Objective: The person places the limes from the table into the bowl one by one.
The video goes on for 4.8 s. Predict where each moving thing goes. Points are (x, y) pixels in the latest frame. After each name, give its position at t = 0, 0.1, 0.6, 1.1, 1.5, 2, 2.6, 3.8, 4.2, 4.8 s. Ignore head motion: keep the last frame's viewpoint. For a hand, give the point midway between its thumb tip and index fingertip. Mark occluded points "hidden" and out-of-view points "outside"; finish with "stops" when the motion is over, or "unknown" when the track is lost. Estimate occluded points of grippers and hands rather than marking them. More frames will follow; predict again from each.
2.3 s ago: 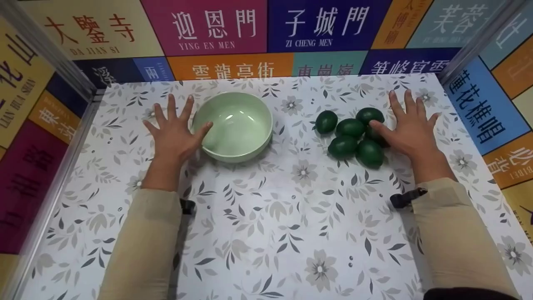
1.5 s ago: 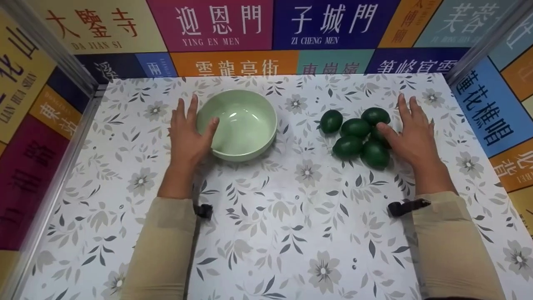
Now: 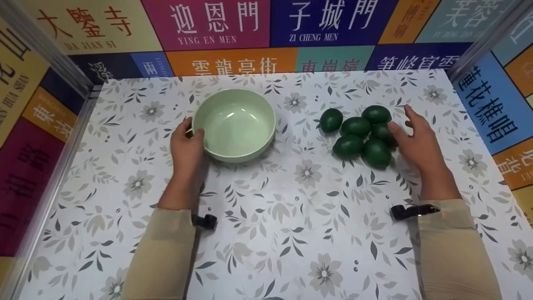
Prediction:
right hand: (404, 110) (402, 111) (394, 118) (391, 121) (390, 123) (388, 124) (389, 125) (392, 121) stops

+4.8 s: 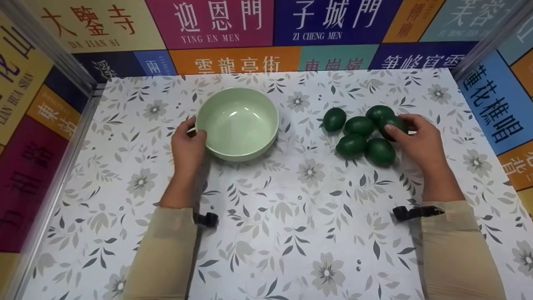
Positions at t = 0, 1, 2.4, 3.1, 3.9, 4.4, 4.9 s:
dark green lime: (393, 127) (386, 125) (341, 120) (320, 118) (298, 119) (287, 120) (278, 122)
right hand: (397, 117) (391, 115) (343, 111) (323, 110) (300, 111) (289, 113) (279, 116)

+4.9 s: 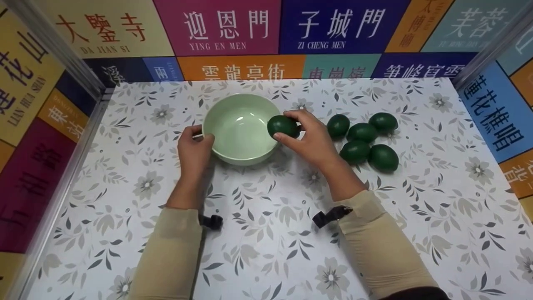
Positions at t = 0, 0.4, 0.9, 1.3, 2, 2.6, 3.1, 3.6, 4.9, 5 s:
dark green lime: (283, 127) (276, 131) (268, 133) (262, 136) (257, 142) (256, 145) (254, 147) stops
right hand: (284, 122) (276, 125) (267, 129) (261, 132) (255, 139) (254, 142) (253, 144) (252, 144) (267, 140) (270, 140)

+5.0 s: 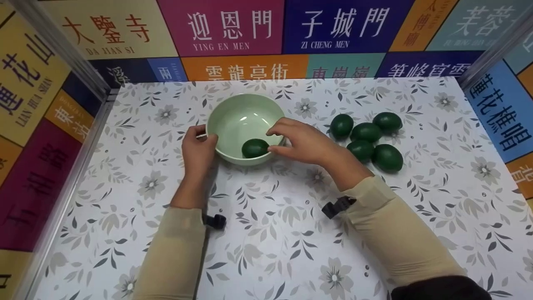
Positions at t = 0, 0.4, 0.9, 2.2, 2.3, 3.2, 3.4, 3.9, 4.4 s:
right hand: (274, 140) (290, 147) (318, 148) (357, 139) (358, 138) (369, 139) (373, 139) (380, 136) (381, 138)

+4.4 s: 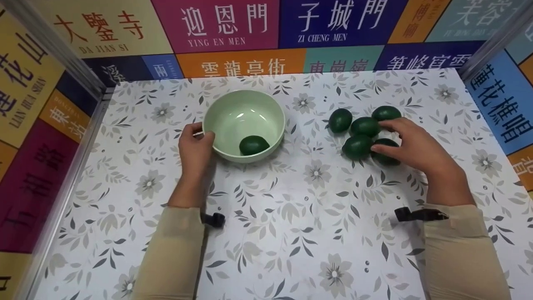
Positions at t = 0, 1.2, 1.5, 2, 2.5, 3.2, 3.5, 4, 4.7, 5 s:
right hand: (380, 133) (380, 139) (379, 140) (379, 143) (379, 145) (379, 144) (379, 144) (381, 143) (384, 140) (385, 138)

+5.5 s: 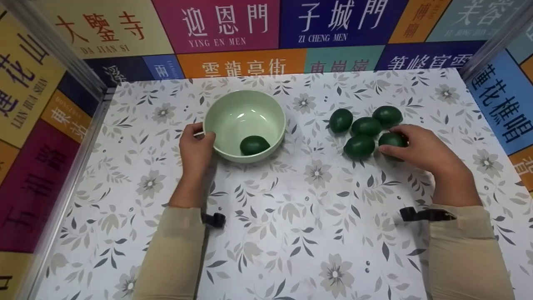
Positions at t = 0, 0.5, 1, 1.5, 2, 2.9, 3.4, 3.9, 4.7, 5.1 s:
dark green lime: (393, 145) (393, 143) (393, 141) (392, 140) (386, 138) (367, 133) (356, 132) (341, 128) (317, 123) (306, 120)
right hand: (386, 137) (387, 134) (388, 131) (386, 130) (381, 128) (365, 126) (351, 124) (337, 122) (314, 117) (303, 115)

